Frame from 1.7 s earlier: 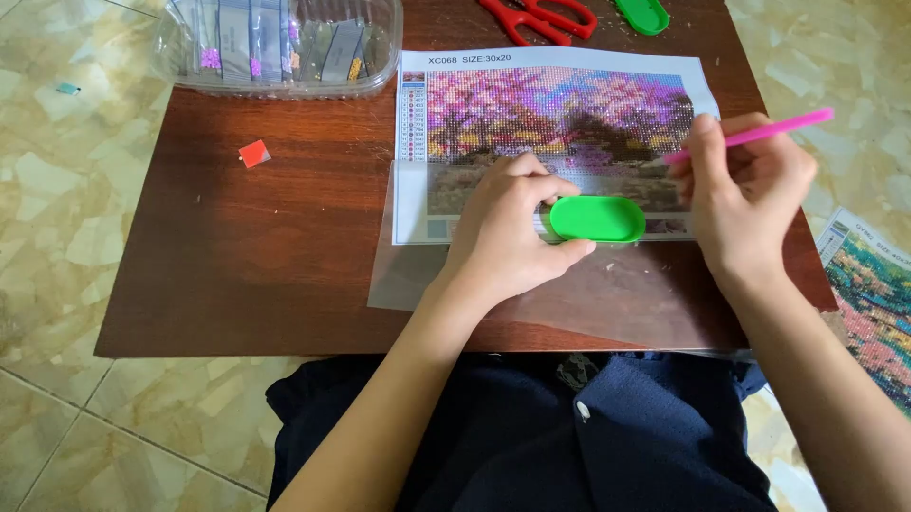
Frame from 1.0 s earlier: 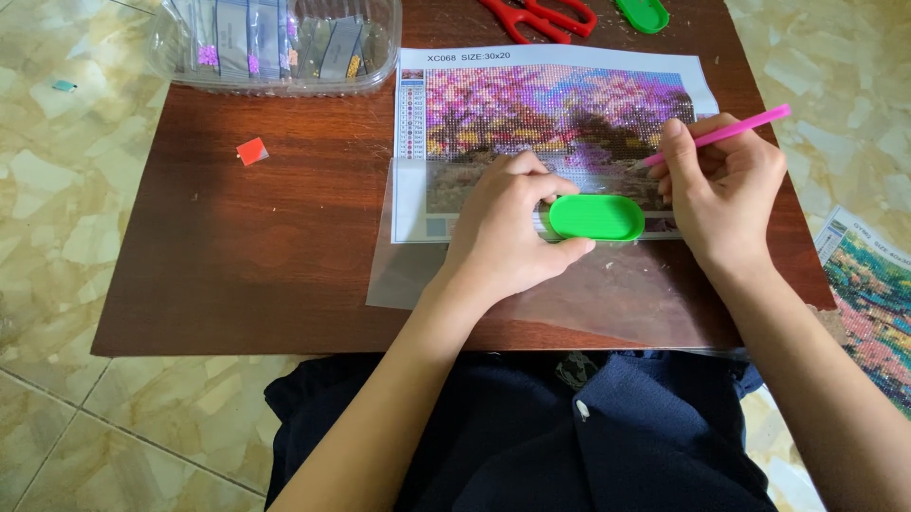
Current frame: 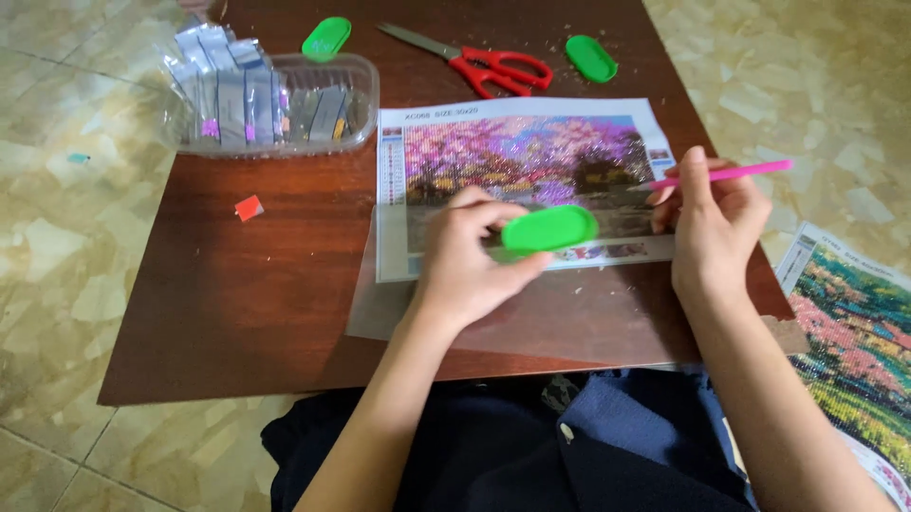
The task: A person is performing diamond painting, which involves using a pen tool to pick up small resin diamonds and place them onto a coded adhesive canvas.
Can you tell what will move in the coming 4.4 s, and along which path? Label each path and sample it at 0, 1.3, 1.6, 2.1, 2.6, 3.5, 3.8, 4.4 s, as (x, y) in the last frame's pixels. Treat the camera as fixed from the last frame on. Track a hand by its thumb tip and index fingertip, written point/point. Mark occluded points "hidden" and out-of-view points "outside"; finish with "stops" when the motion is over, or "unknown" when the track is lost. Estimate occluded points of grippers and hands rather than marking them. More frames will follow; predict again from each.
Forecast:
green oval tray: (548, 229) (343, 192) stops
pink diamond painting pen: (717, 174) (768, 229) (819, 227) (836, 175) (856, 119) (521, 173) (543, 171) (556, 171)
pink blossom diamond painting canvas: (524, 182) (524, 182) (524, 182) (548, 182) (547, 173) (540, 175) stops
clear plastic cover film: (534, 280) (555, 257) (564, 255) (558, 176) (570, 160) (538, 164) stops
left hand: (549, 257)/(530, 221) (398, 238)/(349, 225) (397, 216)/(380, 214) (426, 177)/(411, 125) (507, 152)/(456, 100) (494, 204)/(488, 159) stops
right hand: (699, 151)/(683, 171) (738, 208)/(751, 212) (781, 199)/(787, 202) (718, 135)/(706, 130) (822, 86)/(828, 82) (503, 226)/(499, 182) (521, 223)/(526, 179) (527, 215)/(530, 175)

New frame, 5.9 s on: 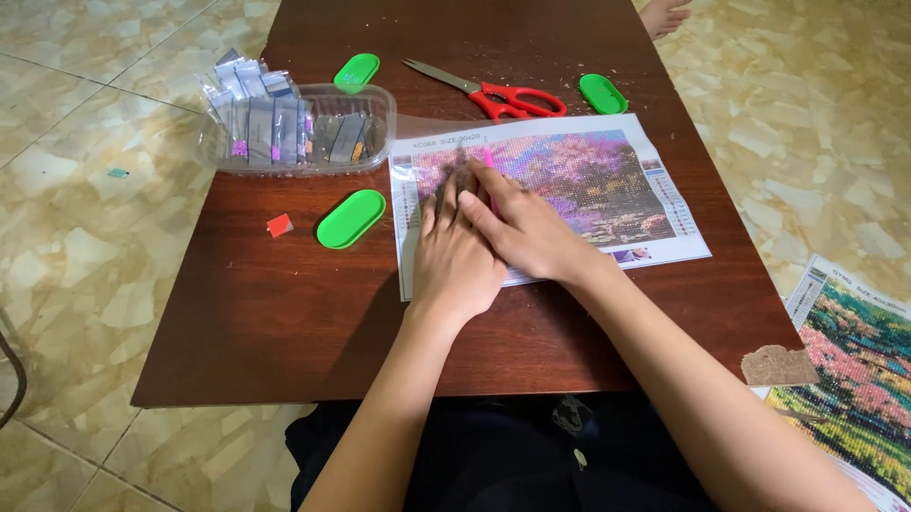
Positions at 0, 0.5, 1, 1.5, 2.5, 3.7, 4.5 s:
pink diamond painting pen: (487, 159) (568, 147) (667, 141) (558, 185) (682, 193) (730, 196) (765, 176)
pink blossom diamond painting canvas: (541, 203) (541, 203) (541, 203) (541, 203) (532, 202) (547, 214) (572, 149)
clear plastic cover film: (537, 195) (536, 192) (540, 192) (550, 195) (534, 199) (548, 211) (573, 150)
left hand: (495, 235)/(490, 177) (500, 227)/(484, 186) (504, 224)/(488, 183) (535, 228)/(530, 178) (480, 218)/(442, 185) (436, 207)/(399, 197) (440, 153)/(438, 140)
right hand: (465, 201)/(465, 167) (535, 178)/(546, 153) (630, 165)/(651, 135) (548, 224)/(540, 188) (644, 209)/(667, 175) (681, 200)/(713, 182) (724, 173)/(749, 156)

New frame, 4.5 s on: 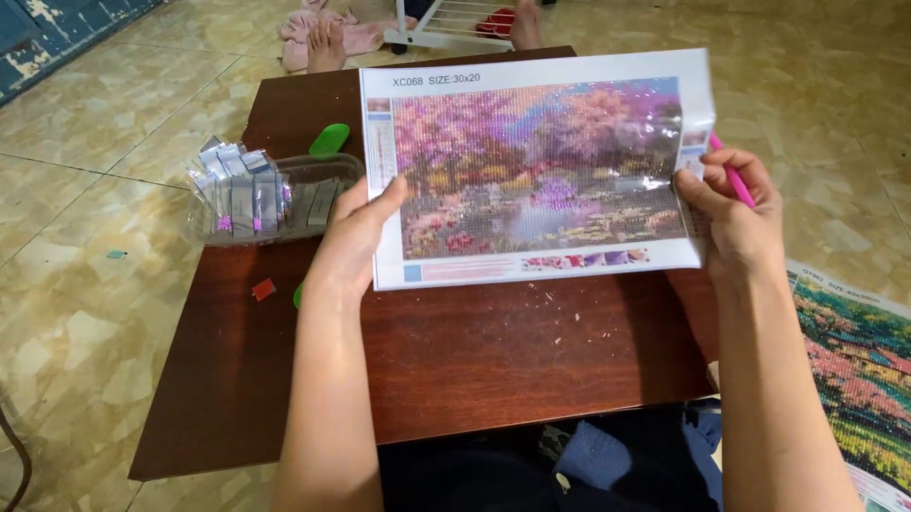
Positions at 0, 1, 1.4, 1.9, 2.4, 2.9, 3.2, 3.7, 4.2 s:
pink diamond painting pen: (733, 175) (692, 154) (693, 155) (694, 154) (694, 154) (718, 163) (746, 200) (723, 205) (689, 196)
pink blossom diamond painting canvas: (537, 168) (502, 170) (503, 173) (503, 174) (502, 173) (552, 230) (572, 262) (553, 267) (541, 264)
clear plastic cover film: (537, 168) (502, 171) (503, 174) (503, 175) (502, 174) (551, 228) (571, 259) (551, 262) (540, 245)
left hand: (401, 184)/(402, 172) (354, 191)/(352, 176) (357, 193)/(359, 174) (352, 193)/(353, 179) (349, 194)/(352, 179) (415, 238)/(423, 229) (428, 277)/(422, 279) (412, 278)/(405, 286) (398, 281)/(388, 279)
right hand: (692, 176)/(714, 157) (673, 171)/(675, 146) (673, 172)/(676, 147) (675, 170)/(678, 145) (677, 168)/(678, 144) (697, 176)/(702, 167) (718, 219)/(721, 206) (689, 225)/(703, 213) (652, 216)/(663, 202)

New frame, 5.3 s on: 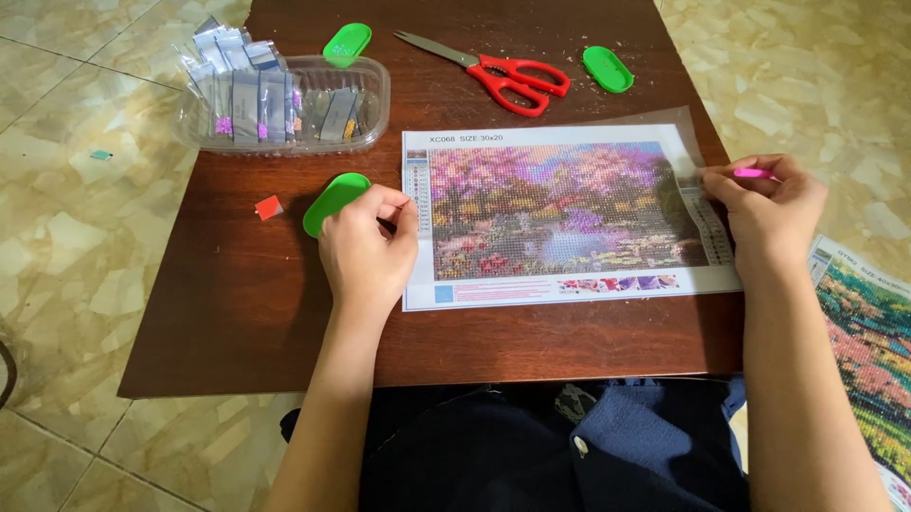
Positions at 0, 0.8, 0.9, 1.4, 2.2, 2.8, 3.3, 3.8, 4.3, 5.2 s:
pink diamond painting pen: (753, 174) (768, 177) (772, 177) (778, 179) (774, 178) (773, 180) (772, 180) (774, 180) (780, 174) (781, 171)
left hand: (405, 208)/(404, 213) (410, 210)/(407, 214) (409, 211)/(408, 214) (408, 210)/(408, 212) (406, 217)/(401, 217) (393, 218)/(366, 175) (396, 200)/(369, 176) (401, 215)/(366, 166) (410, 206)/(367, 169) (409, 221)/(382, 162)
right hand: (712, 176)/(731, 169) (724, 180)/(747, 170) (726, 183)/(756, 170) (745, 178)/(763, 171) (743, 179)/(757, 170) (742, 179)/(757, 170) (741, 180)/(757, 170) (743, 180)/(756, 172) (751, 175)/(768, 170) (751, 171)/(767, 166)

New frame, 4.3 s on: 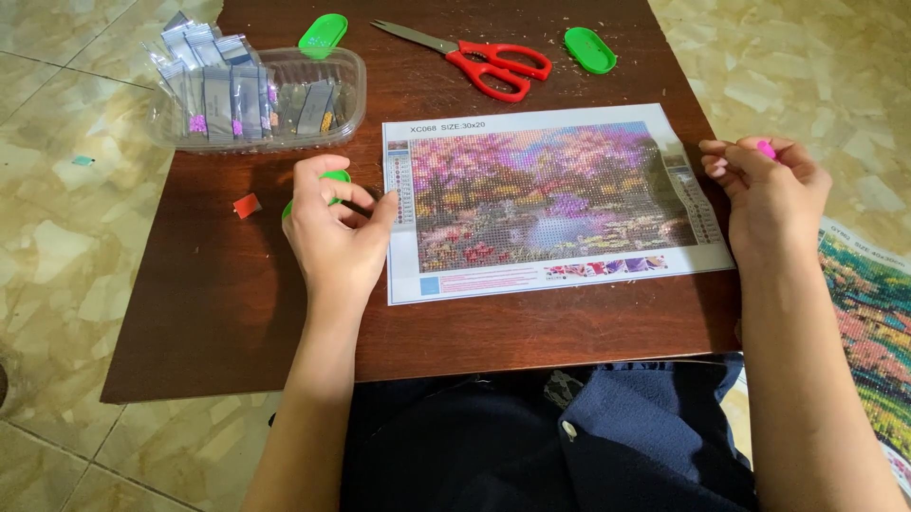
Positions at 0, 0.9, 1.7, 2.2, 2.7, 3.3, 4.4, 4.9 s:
left hand: (390, 200)/(342, 164) (389, 216)/(356, 156) (379, 217)/(379, 176) (391, 202)/(367, 169) (382, 211)/(367, 160) (381, 212)/(370, 165) (372, 201)/(362, 172) (381, 206)/(372, 187)

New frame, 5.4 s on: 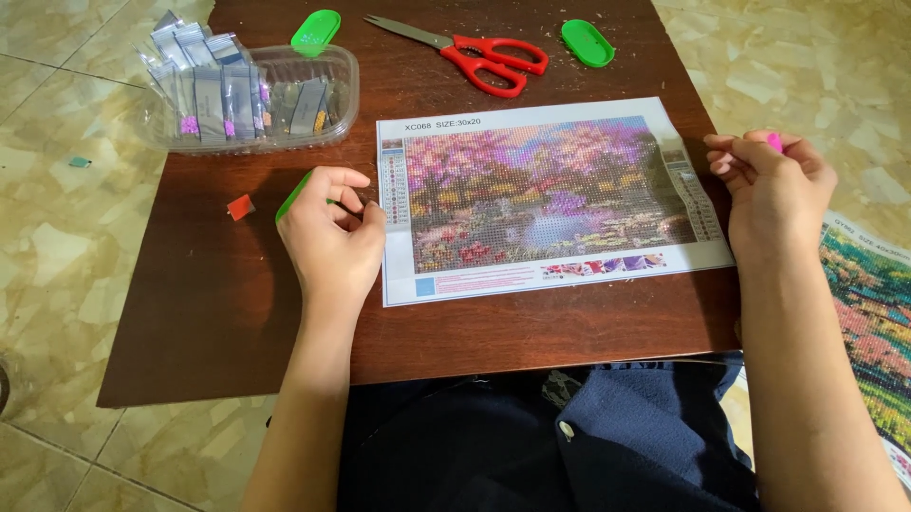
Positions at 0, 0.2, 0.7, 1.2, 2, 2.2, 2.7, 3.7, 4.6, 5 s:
pink diamond painting pen: (774, 142) (772, 143) (773, 143) (774, 143) (774, 143) (773, 143) (774, 143) (790, 188) (825, 194) (601, 71)
pink blossom diamond painting canvas: (539, 196) (539, 196) (539, 196) (539, 196) (539, 196) (539, 196) (539, 196) (544, 195) (538, 199) (518, 202)
clear plastic cover film: (539, 193) (539, 193) (539, 193) (539, 193) (539, 193) (539, 193) (539, 193) (544, 193) (538, 196) (518, 199)
left hand: (370, 211)/(366, 186) (371, 210)/(359, 176) (372, 215)/(358, 175) (374, 213)/(361, 176) (374, 214)/(362, 178) (375, 213)/(363, 179) (374, 213)/(363, 178) (405, 218)/(379, 189) (401, 218)/(382, 191) (380, 197)/(363, 185)
right hand: (747, 142)/(759, 142) (744, 145)/(757, 141) (744, 144)/(758, 141) (747, 142)/(760, 141) (746, 143)/(757, 144) (745, 146)/(756, 143) (745, 144)/(759, 144) (750, 190)/(780, 177) (772, 184)/(797, 174) (587, 153)/(569, 123)

